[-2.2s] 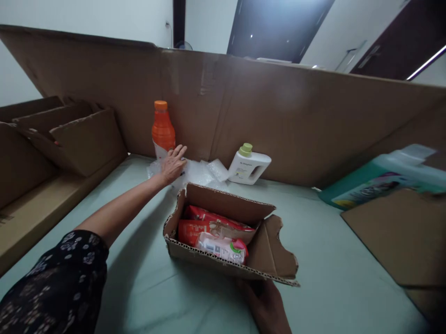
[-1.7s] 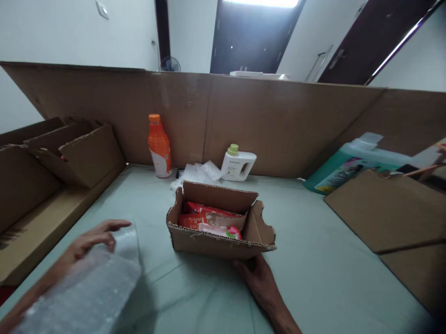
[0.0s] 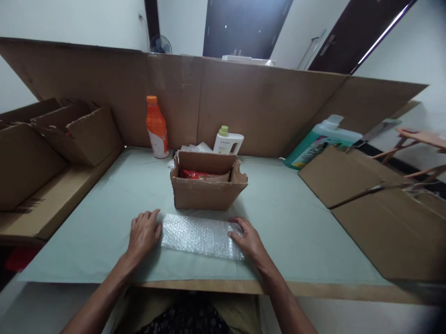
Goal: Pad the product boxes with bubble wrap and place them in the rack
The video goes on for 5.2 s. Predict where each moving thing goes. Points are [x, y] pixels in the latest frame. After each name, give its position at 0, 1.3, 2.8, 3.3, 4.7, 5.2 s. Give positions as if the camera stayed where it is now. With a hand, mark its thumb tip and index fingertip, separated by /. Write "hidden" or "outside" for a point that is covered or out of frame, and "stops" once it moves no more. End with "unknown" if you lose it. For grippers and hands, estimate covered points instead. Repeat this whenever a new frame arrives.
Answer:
bubble wrap strip: [201, 236] [191, 231] [208, 261] [199, 237] [192, 235] [186, 250]
left hand: [157, 222]/[160, 211] [170, 244]/[178, 228] [193, 250]/[203, 237] [190, 255]/[187, 227] [182, 241]/[184, 229] [188, 251]/[187, 244]

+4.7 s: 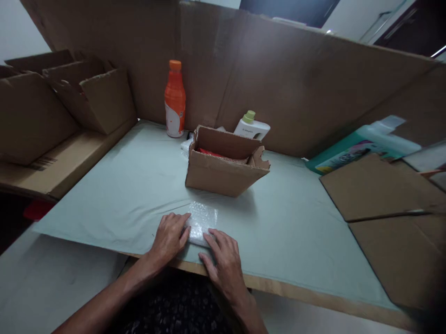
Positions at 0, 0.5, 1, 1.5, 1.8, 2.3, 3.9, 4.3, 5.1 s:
cardboard box with red and pink packets: [223, 165] [223, 165] [223, 165] [226, 162] [225, 163] [228, 164] [225, 187] [216, 197] [315, 195]
bubble wrap strip: [201, 225] [195, 241] [229, 229] [269, 160] [217, 161] [222, 170] [234, 196] [230, 207] hidden
left hand: [187, 226]/[191, 215] [194, 238]/[193, 230] [205, 179]/[209, 159] [199, 175]/[207, 175] [197, 175]/[207, 174] [199, 174]/[208, 172] [204, 198]/[196, 188] [199, 211]/[191, 200] [314, 210]/[294, 185]
right hand: [206, 246]/[202, 233] [206, 241]/[203, 233] [237, 227]/[231, 230] [281, 164]/[275, 159] [231, 161]/[226, 160] [239, 170]/[237, 175] [251, 211]/[256, 191] [247, 223]/[259, 202] [320, 223]/[354, 219]

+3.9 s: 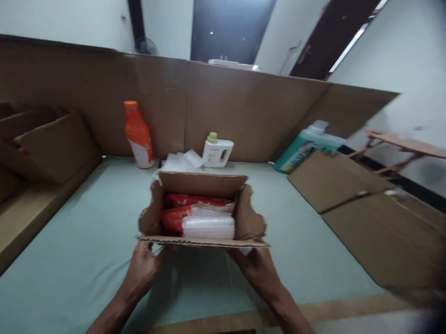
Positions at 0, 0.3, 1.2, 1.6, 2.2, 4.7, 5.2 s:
cardboard box with red and pink packets: [202, 213] [196, 226] [289, 197] [310, 189] [305, 183] stops
cardboard box with red snack bags: [49, 148] hidden hidden hidden hidden [216, 209] [219, 206]
bubble wrap strip: [208, 226] [210, 237] hidden hidden hidden hidden hidden
left hand: [177, 238]/[170, 224] [178, 250]/[169, 238] [288, 214]/[266, 193] unknown
right hand: [228, 240]/[229, 215] [228, 253]/[234, 226] [296, 226]/[320, 215] [303, 211]/[331, 210] [301, 221]/[311, 216] [223, 235]/[227, 231] unknown

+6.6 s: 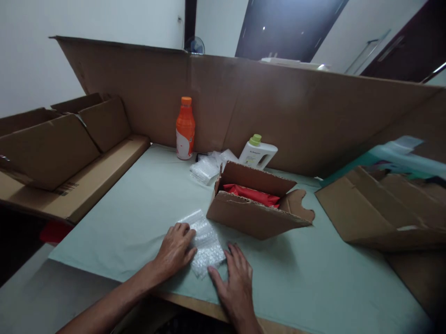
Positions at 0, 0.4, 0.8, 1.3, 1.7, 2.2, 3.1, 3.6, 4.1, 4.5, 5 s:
cardboard box with red snack bags: [252, 204] [252, 204] [252, 204] [252, 204] [254, 202] [239, 181] [243, 182] stops
bubble wrap strip: [202, 243] [221, 247] [224, 247] [220, 243] [222, 244] [222, 244] [226, 276] [223, 279] [225, 277] [222, 251] [222, 251]
left hand: [190, 248]/[195, 238] [195, 241]/[193, 248] [165, 224]/[161, 215] [199, 257]/[207, 237] [213, 220]/[209, 195] [209, 192]/[209, 175] [218, 215]/[225, 199] [207, 258]/[214, 240] [205, 311]/[221, 274] [206, 265]/[211, 243] [205, 279]/[214, 259]
right hand: [215, 266]/[219, 254] [245, 253]/[246, 259] [277, 263]/[286, 255] [245, 270]/[243, 252] [265, 235]/[267, 228] [251, 201]/[251, 198] outside/[239, 300] outside/[231, 306] outside/[222, 330] [239, 308]/[243, 273] [227, 281]/[218, 273]

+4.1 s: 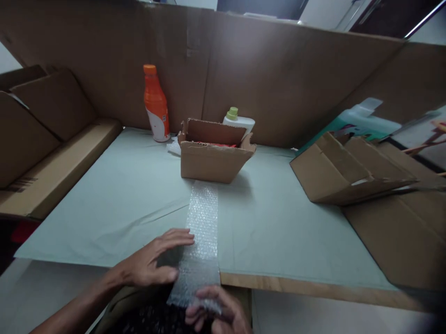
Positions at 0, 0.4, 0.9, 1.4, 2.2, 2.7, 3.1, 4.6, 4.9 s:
cardboard box with red snack bags: [213, 153] [213, 153] [213, 153] [213, 153] [213, 153] [213, 153] [213, 153] [213, 153] [215, 164]
bubble wrap strip: [201, 243] [201, 222] [201, 222] [200, 221] [199, 220] [196, 228] [211, 219] [191, 166] [191, 163]
left hand: [181, 273]/[196, 241] [187, 237]/[192, 217] [185, 248]/[193, 230] [188, 248]/[194, 233] [180, 236]/[174, 221] [197, 223]/[198, 216] [196, 188]/[192, 167] [182, 187]/[169, 166] [192, 185]/[186, 176]
right hand: [216, 309]/[198, 285] [214, 265]/[219, 238] [206, 247]/[198, 242] [205, 247]/[199, 238] [208, 223]/[204, 217] [207, 230]/[214, 213] [220, 219]/[223, 218] [270, 162]/[271, 161] [231, 188]/[235, 178]

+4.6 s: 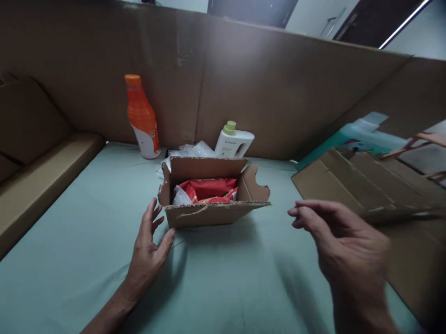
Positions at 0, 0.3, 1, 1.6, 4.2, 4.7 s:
cardboard box with red snack bags: [208, 195] [212, 197] [293, 261] outside [370, 255] [370, 255]
cardboard box with rice cracker packs: [7, 169] hidden hidden hidden [133, 254] hidden
bubble wrap strip: [182, 197] [182, 193] [239, 241] hidden hidden hidden
left hand: [172, 227]/[154, 199] [184, 221]/[177, 206] [230, 269]/[226, 249] [361, 284]/[343, 245] [56, 298]/[62, 295] unknown
right hand: [285, 203]/[283, 198] [231, 222]/[235, 206] [307, 308]/[309, 298] outside [183, 265]/[178, 230] [188, 179]/[179, 175]

